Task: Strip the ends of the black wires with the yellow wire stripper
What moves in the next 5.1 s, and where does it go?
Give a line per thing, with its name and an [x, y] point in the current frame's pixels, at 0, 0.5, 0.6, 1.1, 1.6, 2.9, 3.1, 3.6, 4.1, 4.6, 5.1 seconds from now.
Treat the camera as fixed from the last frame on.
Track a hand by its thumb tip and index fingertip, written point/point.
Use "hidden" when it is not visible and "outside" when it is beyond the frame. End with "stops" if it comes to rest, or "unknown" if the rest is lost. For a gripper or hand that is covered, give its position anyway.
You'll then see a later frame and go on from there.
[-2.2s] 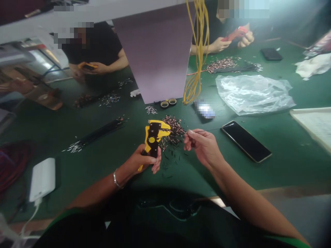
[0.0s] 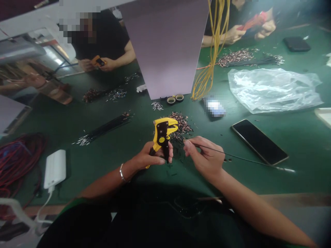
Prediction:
yellow and black wire stripper: [161, 140] [163, 142] [163, 143] [163, 143] [163, 145] [163, 145] [163, 144] [163, 145] [162, 146] [162, 145] [158, 134]
thin black wire: [237, 157] [235, 165] [234, 166] [230, 173] [225, 179] [217, 135] [216, 135] [216, 135] [214, 134] [213, 133] [217, 134]
left hand: [165, 163]/[172, 149] [167, 164]/[174, 152] [168, 164]/[173, 153] [170, 162]/[171, 156] [171, 160]/[168, 159] [161, 170]/[173, 158] [161, 170]/[173, 158] [163, 170]/[172, 159] [168, 167]/[168, 163] [169, 164]/[165, 161] [164, 154]/[166, 148]
right hand: [186, 142]/[183, 148] [185, 145]/[181, 149] [184, 145]/[180, 150] [181, 148]/[178, 152] [179, 151]/[175, 155] [191, 133]/[191, 138] stops

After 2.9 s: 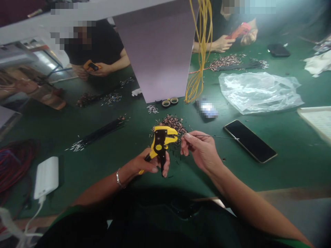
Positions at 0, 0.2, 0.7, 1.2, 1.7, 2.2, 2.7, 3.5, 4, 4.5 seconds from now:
yellow and black wire stripper: [159, 147] [159, 147] [159, 148] [158, 149] [158, 147] [153, 137] [152, 136] [154, 137] [157, 143] [160, 147]
thin black wire: [209, 136] [209, 136] [208, 136] [206, 136] [205, 134] [209, 135] [200, 140] [218, 139] [222, 160] [213, 178]
left hand: [157, 172]/[169, 161] [157, 173]/[169, 161] [159, 173]/[168, 161] [164, 170]/[164, 166] [165, 167]/[161, 163] [160, 157]/[161, 151] [161, 154]/[161, 147] [161, 157]/[164, 148] [161, 167]/[169, 155] [163, 171]/[171, 163]
right hand: [184, 135]/[185, 140] [183, 135]/[184, 141] [183, 136]/[184, 141] [183, 135]/[184, 140] [184, 134]/[185, 140] [184, 135]/[185, 140] [169, 150]/[174, 155] [184, 136]/[186, 142] [181, 143]/[177, 148] [175, 150]/[170, 153]

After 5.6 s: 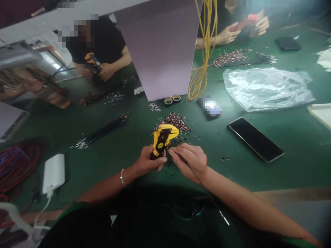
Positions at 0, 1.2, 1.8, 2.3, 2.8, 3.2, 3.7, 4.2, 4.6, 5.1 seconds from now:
yellow and black wire stripper: [161, 145] [162, 147] [162, 146] [160, 147] [160, 147] [159, 143] [156, 136] stops
thin black wire: [200, 182] [214, 139] [213, 139] [212, 137] [212, 132] [209, 133] [214, 132] [198, 138] [197, 138] [213, 135]
left hand: [168, 160]/[163, 160] [162, 172]/[172, 161] [161, 173]/[172, 161] [165, 172]/[169, 163] [167, 169]/[167, 164] [166, 163]/[164, 160] [163, 155]/[164, 150] [164, 152]/[164, 147] [164, 154]/[163, 148] [163, 154]/[166, 146]
right hand: [172, 152]/[168, 156] [183, 135]/[184, 142] [181, 135]/[184, 142] [182, 134]/[183, 140] [186, 132]/[188, 138] [186, 130]/[188, 137] [187, 130]/[189, 137] [170, 148]/[175, 154] [169, 148]/[175, 154] [183, 134]/[184, 140]

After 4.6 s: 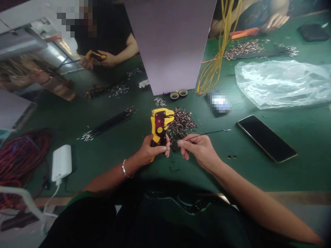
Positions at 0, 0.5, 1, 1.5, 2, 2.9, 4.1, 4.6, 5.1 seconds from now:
yellow and black wire stripper: [160, 130] [160, 129] [166, 136] [169, 141] [167, 142] [162, 134] [166, 141] [165, 141] [163, 137]
thin black wire: [205, 134] [223, 132] [226, 146] [217, 159] [210, 165] [224, 146] [218, 135] [216, 131] [216, 130]
left hand: [170, 149]/[169, 143] [168, 149]/[171, 141] [170, 160]/[178, 151] [174, 163]/[179, 153] [175, 160]/[174, 157] [171, 154]/[170, 149] [169, 167]/[177, 156] [171, 163]/[172, 158] [170, 157]/[166, 156]
right hand: [175, 143]/[180, 150] [191, 130]/[191, 136] [188, 135]/[187, 140] [183, 142]/[179, 147] [180, 144]/[176, 150] [189, 136]/[189, 139] [190, 130]/[192, 136] [193, 128]/[195, 134] [194, 126]/[196, 132]

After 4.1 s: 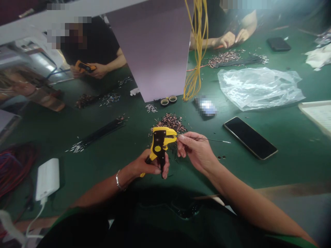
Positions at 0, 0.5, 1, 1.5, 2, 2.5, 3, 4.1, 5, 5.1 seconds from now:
yellow and black wire stripper: [157, 148] [156, 147] [155, 144] [149, 135] [148, 135] [149, 136] [154, 141] [158, 146] [156, 142] [156, 144]
thin black wire: [204, 139] [202, 135] [202, 134] [203, 135] [189, 143] [192, 142] [206, 143] [192, 158] [206, 138] [205, 135]
left hand: [160, 174]/[168, 162] [163, 170]/[164, 165] [162, 164]/[158, 162] [158, 153]/[159, 147] [159, 153]/[159, 145] [160, 154]/[159, 147] [161, 162]/[167, 151] [166, 164]/[167, 159] [162, 165]/[165, 156] [160, 169]/[167, 157]
right hand: [178, 136]/[181, 141] [181, 134]/[183, 139] [182, 132]/[185, 137] [182, 134]/[185, 140] [168, 149]/[173, 152] [171, 145]/[176, 150] [180, 137]/[182, 143] [173, 148]/[172, 155] [181, 136]/[183, 142] [183, 134]/[185, 141]

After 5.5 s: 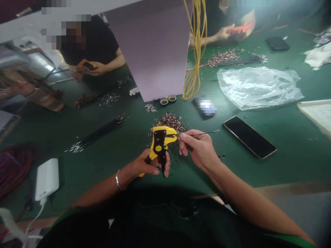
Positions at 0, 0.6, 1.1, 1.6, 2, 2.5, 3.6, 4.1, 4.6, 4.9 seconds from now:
yellow and black wire stripper: [159, 148] [158, 149] [158, 149] [157, 149] [157, 150] [156, 146] [148, 136] [150, 136] [156, 143] [159, 147]
thin black wire: [198, 134] [197, 135] [196, 135] [196, 135] [196, 133] [196, 133] [182, 144] [199, 135] [196, 143] [192, 150]
left hand: [160, 175]/[169, 162] [162, 175]/[168, 163] [162, 175]/[168, 163] [164, 174]/[167, 164] [166, 169]/[165, 165] [164, 164]/[161, 163] [160, 153]/[160, 149] [159, 154]/[160, 146] [162, 166]/[170, 155] [165, 169]/[171, 158]
right hand: [180, 134]/[182, 140] [178, 135]/[182, 142] [178, 134]/[182, 142] [179, 134]/[181, 142] [180, 133]/[182, 141] [182, 132]/[185, 139] [164, 150]/[171, 155] [181, 133]/[184, 140] [177, 140]/[177, 146] [174, 145]/[172, 153]

